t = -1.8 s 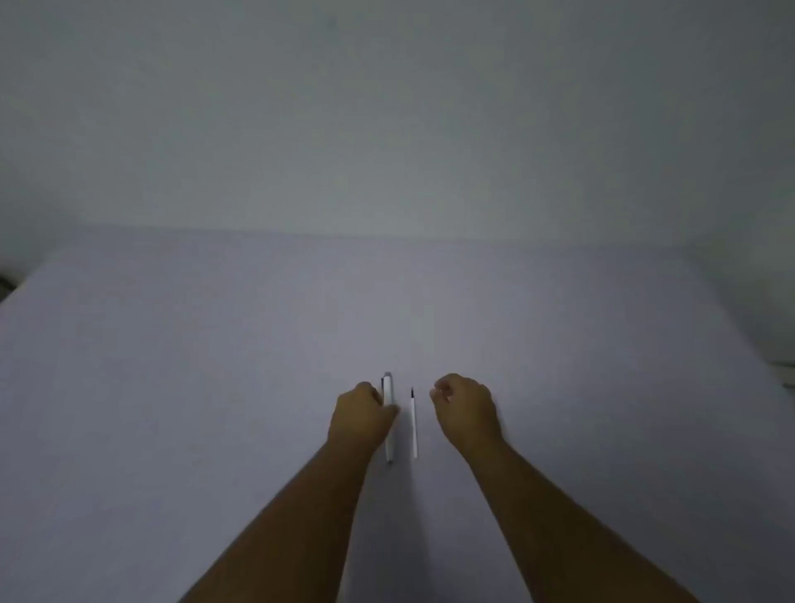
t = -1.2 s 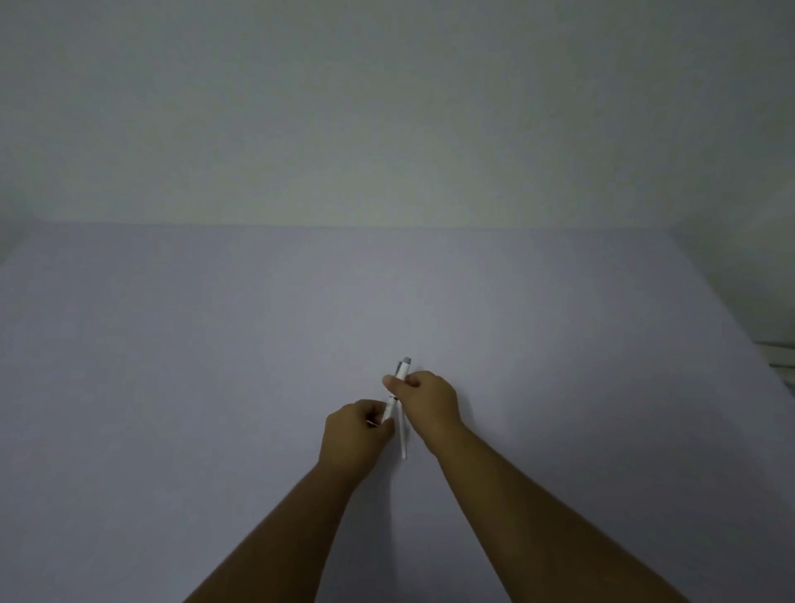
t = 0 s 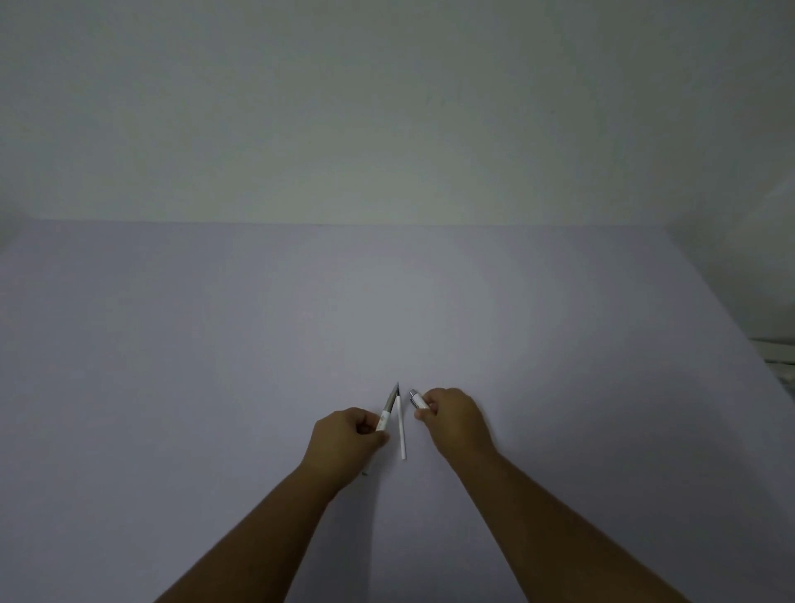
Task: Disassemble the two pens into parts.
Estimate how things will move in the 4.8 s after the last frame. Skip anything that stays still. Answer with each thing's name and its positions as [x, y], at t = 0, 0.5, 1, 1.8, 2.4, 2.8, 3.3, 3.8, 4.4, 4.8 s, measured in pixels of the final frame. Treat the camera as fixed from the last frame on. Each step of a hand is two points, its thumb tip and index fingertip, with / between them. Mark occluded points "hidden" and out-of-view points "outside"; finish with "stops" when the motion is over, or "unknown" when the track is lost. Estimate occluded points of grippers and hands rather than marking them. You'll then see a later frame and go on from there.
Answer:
white pen barrel: [379, 434] [380, 429] [388, 423] [392, 420] [396, 416] [400, 419] stops
silver pen tip section: [391, 399] [395, 405] [408, 399] [417, 397] [422, 388] [424, 397] [437, 377] [456, 343] [440, 404] [449, 403]
left hand: [385, 429]/[384, 426] [386, 424]/[383, 419] [385, 415]/[394, 416] [394, 410]/[396, 403] [397, 404]/[397, 396] [402, 409]/[400, 402] [409, 407]/[409, 399] [404, 420]/[416, 401] stops
right hand: [417, 407]/[422, 408] [396, 384]/[406, 413] [401, 384]/[398, 392] [408, 383]/[401, 383] [415, 382]/[407, 373] [412, 380]/[414, 372] [429, 370]/[433, 347] [445, 335]/[458, 323] [442, 408]/[437, 400] [445, 380]/[441, 382]

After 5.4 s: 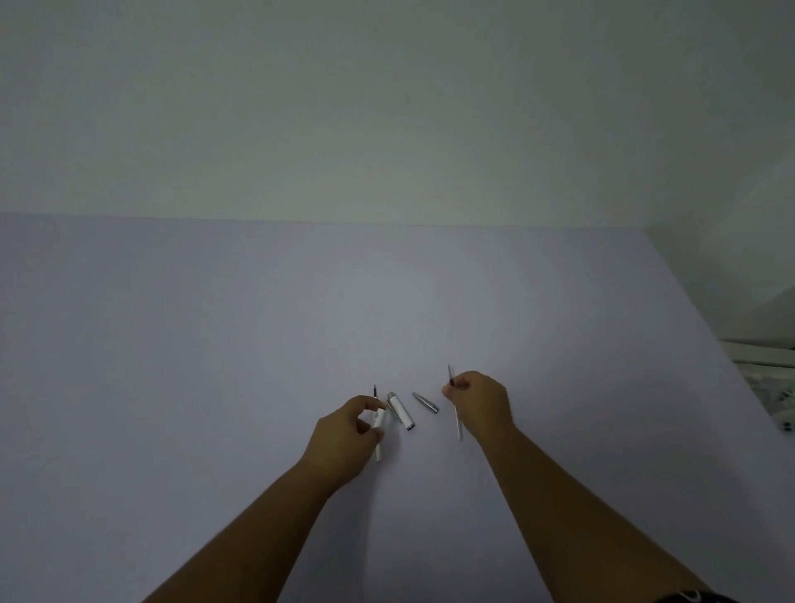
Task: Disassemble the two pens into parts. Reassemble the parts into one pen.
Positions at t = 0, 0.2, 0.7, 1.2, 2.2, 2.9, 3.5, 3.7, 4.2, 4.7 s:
white pen barrel: [376, 425] [374, 425] [368, 422] [348, 423] [363, 429] [371, 420] [365, 418] [370, 417] [376, 417] [377, 418]
silver pen tip section: [426, 403] [426, 403] [426, 403] [426, 403] [426, 403] [426, 403] [413, 370] [406, 358] [397, 382] [394, 395]
white pen refill: [378, 444] [378, 444] [378, 444] [373, 413] [397, 392] [386, 400] [376, 393] [382, 395] hidden hidden
left hand: [378, 427]/[387, 409] [376, 424]/[385, 407] [370, 422]/[374, 401] [351, 424]/[348, 416] [367, 425]/[367, 414] [376, 419]/[378, 410] [372, 413]/[378, 388] [376, 414]/[382, 389] [384, 416]/[383, 394] [384, 422]/[375, 414]
right hand: [447, 385]/[453, 388] [445, 395]/[453, 392] [440, 398]/[450, 396] [379, 415]/[385, 407] [395, 388]/[392, 395] [418, 370]/[415, 385] [415, 361]/[413, 367] [408, 348]/[405, 352] [398, 372]/[397, 371] [383, 379]/[386, 388]

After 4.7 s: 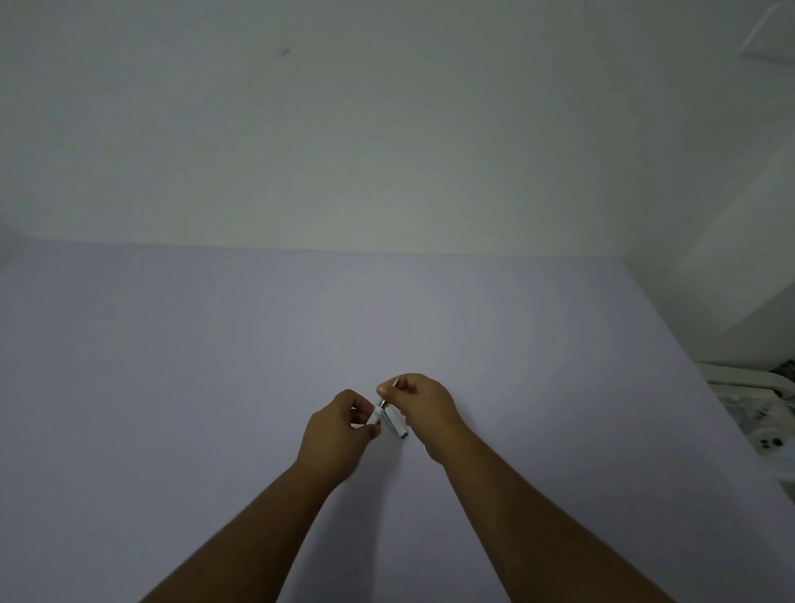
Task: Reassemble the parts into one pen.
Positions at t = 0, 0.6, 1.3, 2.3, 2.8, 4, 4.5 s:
silver pen tip section: [388, 395] [394, 401] [397, 403] [395, 401] [398, 407] stops
left hand: [379, 424]/[371, 417] [384, 427]/[377, 421] [383, 429]/[376, 424] [382, 428]/[377, 423] [383, 434]/[380, 428] [390, 429]/[387, 422] [394, 428]/[388, 423]
right hand: [378, 383]/[381, 393] [372, 392]/[399, 406] [372, 390]/[392, 409] [381, 385]/[390, 407] [378, 396]/[394, 416] [394, 394]/[390, 407] [391, 398]/[388, 402]

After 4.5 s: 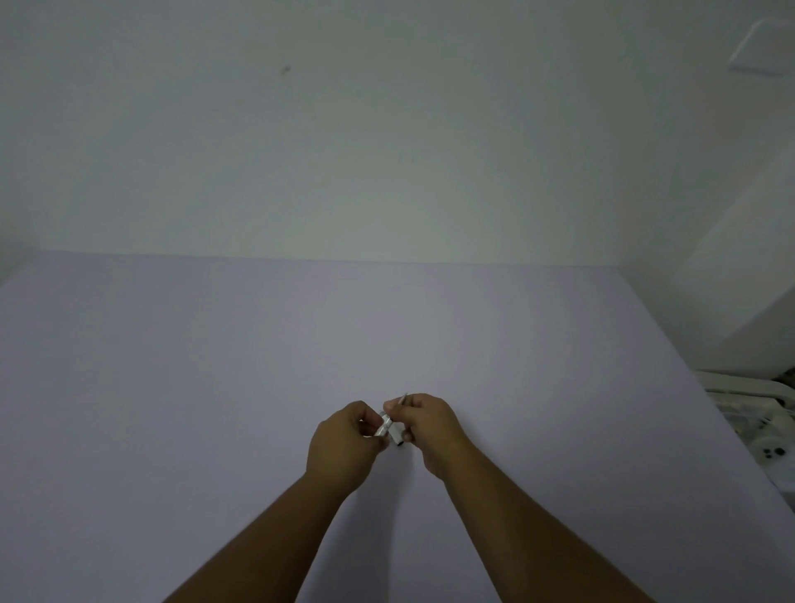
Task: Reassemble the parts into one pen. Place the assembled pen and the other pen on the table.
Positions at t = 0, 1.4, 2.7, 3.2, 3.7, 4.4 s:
white pen barrel: [380, 431] [359, 442] [360, 449] [370, 448] stops
white pen cap with clip: [396, 434] [386, 369] [367, 401] [373, 406] stops
silver pen tip section: [396, 409] [370, 404] hidden hidden hidden hidden
clear refill with dark ink and yellow band: hidden hidden [432, 430] [424, 422] [402, 425] [399, 427]
left hand: [388, 435]/[382, 430] [370, 435]/[366, 424] [370, 439]/[367, 432] [379, 436]/[368, 428] stops
right hand: [386, 405]/[382, 409] [384, 360]/[383, 362] [437, 385]/[431, 398] [428, 425]/[432, 429] [403, 427]/[407, 433] [394, 426]/[401, 437]

